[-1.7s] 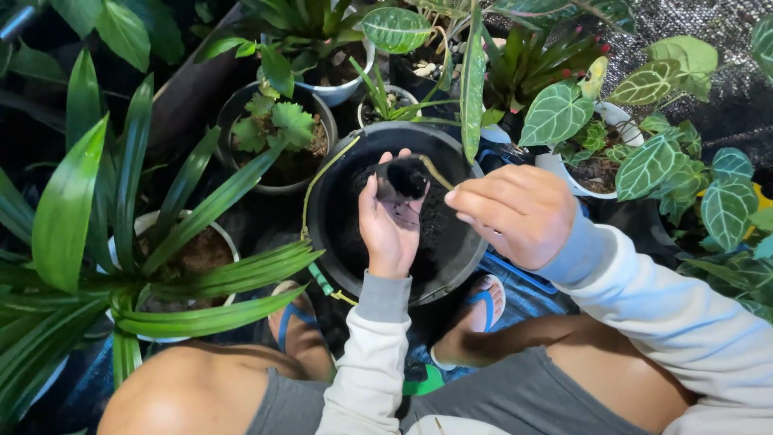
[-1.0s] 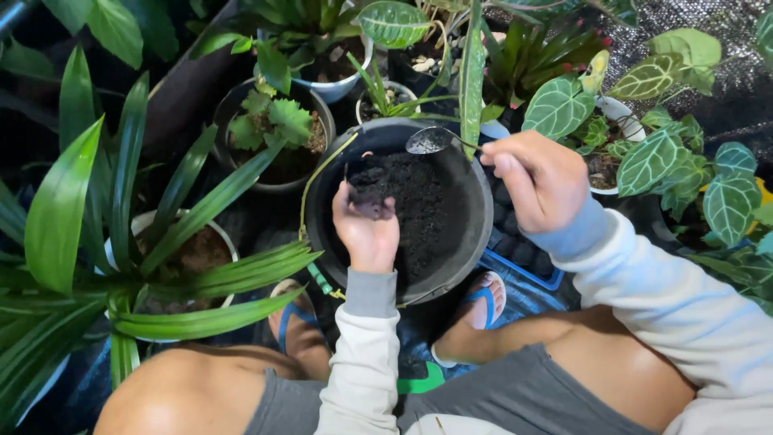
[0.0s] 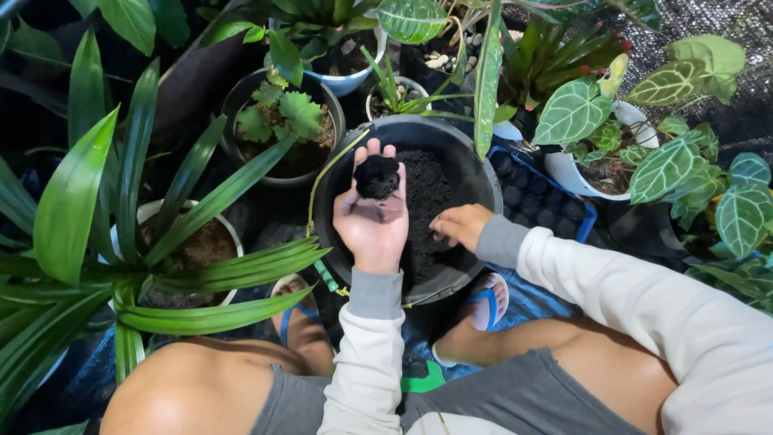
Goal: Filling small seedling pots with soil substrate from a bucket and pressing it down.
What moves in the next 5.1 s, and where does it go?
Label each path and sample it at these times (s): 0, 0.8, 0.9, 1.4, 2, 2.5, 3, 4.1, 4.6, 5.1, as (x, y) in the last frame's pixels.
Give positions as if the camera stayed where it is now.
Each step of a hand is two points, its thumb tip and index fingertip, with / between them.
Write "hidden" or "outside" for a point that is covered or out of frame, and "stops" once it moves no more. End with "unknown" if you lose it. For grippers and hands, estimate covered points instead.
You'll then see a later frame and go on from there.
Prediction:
small black seedling pot: (377, 181) (394, 178) (400, 177) (403, 171) (394, 174) (369, 179) (371, 180) (410, 174) (387, 177) (388, 178)
metal spoon: (435, 234) (487, 154) (486, 152) (450, 154) (443, 168) (443, 194) (437, 233) (471, 145) (431, 157) (435, 166)
left hand: (353, 186)/(357, 150) (358, 176)/(366, 154) (368, 177)/(375, 156) (371, 178)/(381, 156) (362, 176)/(372, 152) (335, 180)/(342, 162) (342, 183)/(345, 157) (384, 181)/(385, 157) (358, 181)/(362, 155) (358, 181)/(363, 151)
right hand: (437, 226)/(433, 231) (547, 121)/(529, 128) (548, 122)/(531, 129) (481, 191)/(471, 181) (487, 198)/(474, 191) (456, 204)/(452, 194) (441, 224)/(437, 231) (525, 135)/(508, 140) (472, 193)/(456, 182) (489, 199)/(473, 189)

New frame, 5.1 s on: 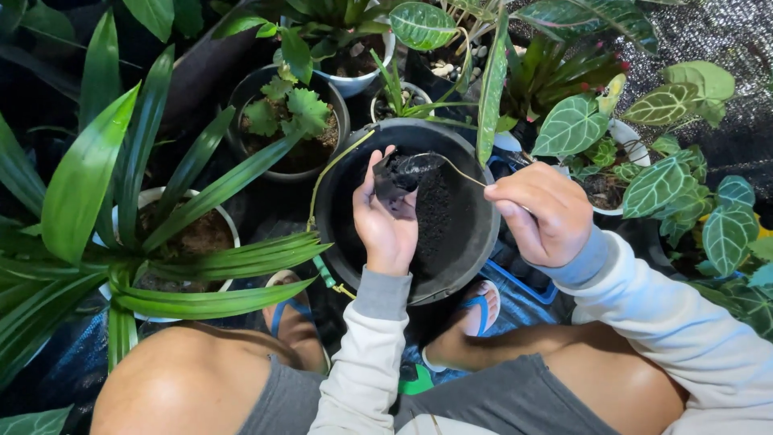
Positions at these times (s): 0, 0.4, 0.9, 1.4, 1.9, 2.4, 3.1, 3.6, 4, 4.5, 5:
small black seedling pot: (396, 178) (401, 179) (408, 171) (411, 178) (416, 171) (392, 125) hidden hidden hidden hidden hidden
metal spoon: (452, 166) (444, 170) (452, 168) (462, 161) (468, 164) (450, 157) (452, 199) (443, 236) (449, 241) (460, 250) (446, 230)
black bucket of soil: (407, 211) (407, 211) (407, 211) (407, 211) (407, 211) (407, 211) (407, 211) (407, 211) (407, 211) (418, 221) (425, 239)
left hand: (367, 179)/(372, 150) (371, 181)/(378, 154) (371, 181)/(383, 150) (383, 167)/(398, 146) (383, 165)/(419, 161) (376, 173)/(378, 144) (406, 199)/(396, 188) (394, 140)/(378, 108) (436, 182)/(445, 164) (417, 140)/(397, 132) (395, 173)/(399, 163)
right hand: (503, 200)/(487, 190) (486, 197)/(473, 191) (498, 195)/(483, 188) (515, 183)/(502, 183) (514, 192)/(502, 187) (496, 163)/(482, 165) (468, 190)/(467, 195) (456, 230)/(457, 229) (469, 235)/(465, 234) (473, 244)/(473, 244) (479, 172)/(473, 153)

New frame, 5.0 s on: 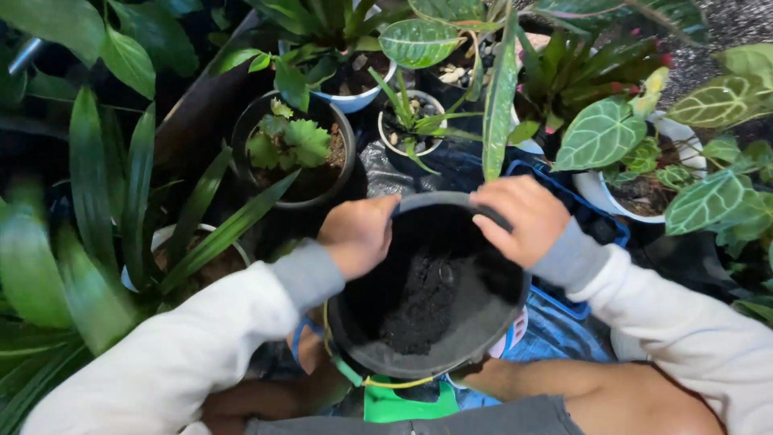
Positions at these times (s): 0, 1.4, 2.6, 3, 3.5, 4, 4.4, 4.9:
small black seedling pot: hidden hidden (411, 202) (497, 224) (491, 234) (433, 236) (431, 230) (439, 234)
black bucket of soil: (426, 285) (433, 271) (422, 257) (426, 290) stops
left hand: (386, 221)/(392, 208) (372, 154)/(370, 160) (422, 186)/(417, 175) (483, 254)/(525, 213) (466, 260)/(470, 193) (401, 211)/(427, 209) (406, 212)/(419, 198) (411, 210)/(430, 203)
right hand: (477, 219)/(470, 197) (484, 220)/(467, 203) (478, 183)/(469, 154) (541, 155)/(499, 143) (503, 211)/(509, 166) (450, 260)/(453, 203) (463, 232)/(465, 218) (468, 229)/(469, 228)

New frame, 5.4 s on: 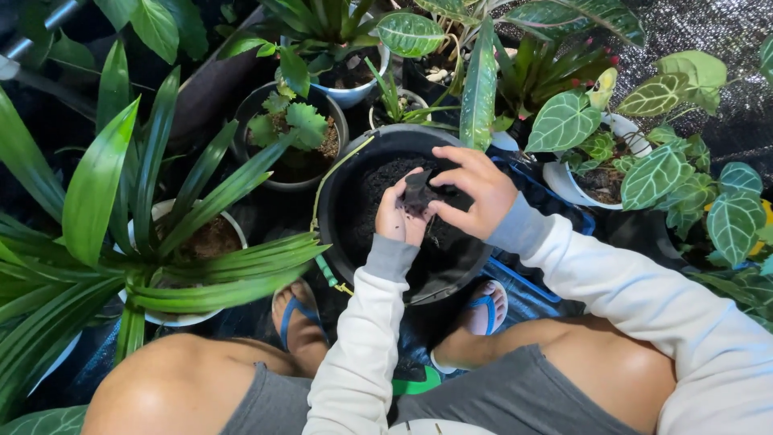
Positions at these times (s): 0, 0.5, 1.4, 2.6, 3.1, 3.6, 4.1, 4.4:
small black seedling pot: (419, 193) (437, 196) (413, 187) (439, 175) (441, 183) (411, 191) (375, 191) (381, 182)
left hand: (401, 183)/(414, 169) (405, 190)/(392, 178) (385, 182)/(400, 164) (426, 192)/(418, 160) (450, 204)/(428, 163) (377, 177)/(401, 163) (353, 179)/(370, 164) (347, 173)/(370, 158)
right hand: (429, 203)/(436, 183) (446, 180)/(450, 179) (452, 178)/(449, 165) (452, 177)/(457, 172) (448, 174)/(452, 173) (440, 183)/(441, 173) (443, 217)/(439, 208) (446, 217)/(429, 210)

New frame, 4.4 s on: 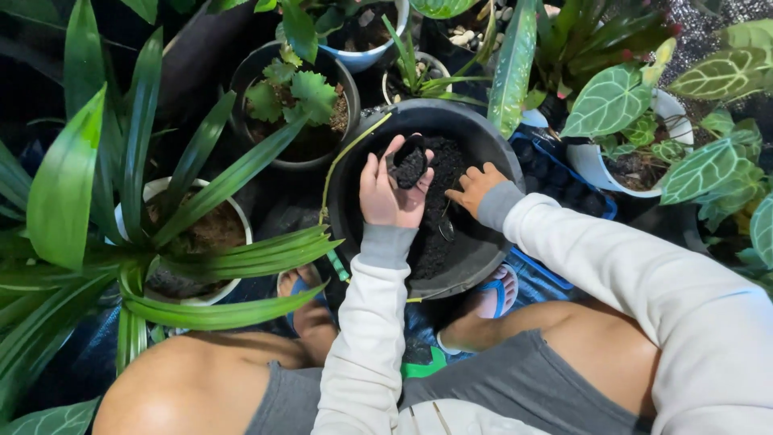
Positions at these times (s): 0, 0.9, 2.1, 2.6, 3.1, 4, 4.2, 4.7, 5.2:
small black seedling pot: (408, 164) (388, 163) (321, 175) (300, 178) (313, 176) (356, 178) (339, 176) (366, 180) (362, 179)
metal spoon: (447, 214) (451, 208) (374, 202) (357, 195) (402, 202) (411, 228) (412, 233) (412, 214) (412, 194)
left hand: (372, 153)/(397, 136) (357, 148)/(374, 133) (278, 164)/(299, 144) (259, 168)/(279, 147) (276, 166)/(292, 148) (316, 160)/(337, 139) (303, 162)/(319, 140) (328, 163)/(351, 139) (323, 159)/(344, 138)
right hand: (470, 198)/(451, 189) (450, 198)/(461, 204) (401, 226)/(387, 212) (377, 207)/(367, 198) (423, 212)/(416, 204) (389, 234)/(390, 229) (432, 230)/(421, 230) (394, 190)/(391, 184) (440, 186)/(430, 187)

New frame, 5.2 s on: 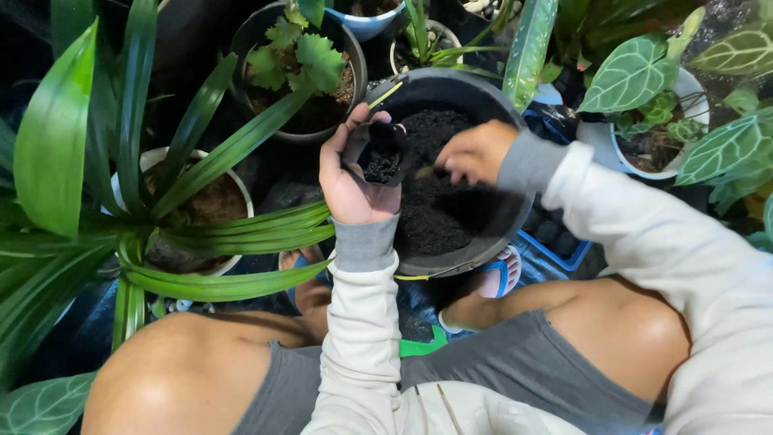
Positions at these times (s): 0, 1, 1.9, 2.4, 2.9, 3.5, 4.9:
small black seedling pot: (377, 153) (405, 153) (395, 140) (402, 145) (444, 146) (463, 147) (401, 143)
metal spoon: (425, 173) (479, 167) (483, 175) (539, 134) (564, 131) (537, 148) (527, 178)
left hand: (337, 131)/(359, 109) (369, 130)/(393, 109) (355, 122)/(378, 101) (356, 120)/(386, 102) (404, 125)/(436, 110) (423, 132)/(448, 110) (365, 128)/(395, 113)
right hand: (455, 166)/(444, 166) (516, 173)/(502, 174) (490, 168)/(486, 165) (602, 101)/(584, 104) (647, 90)/(626, 102) (556, 203)/(541, 183) (535, 186)/(547, 184)

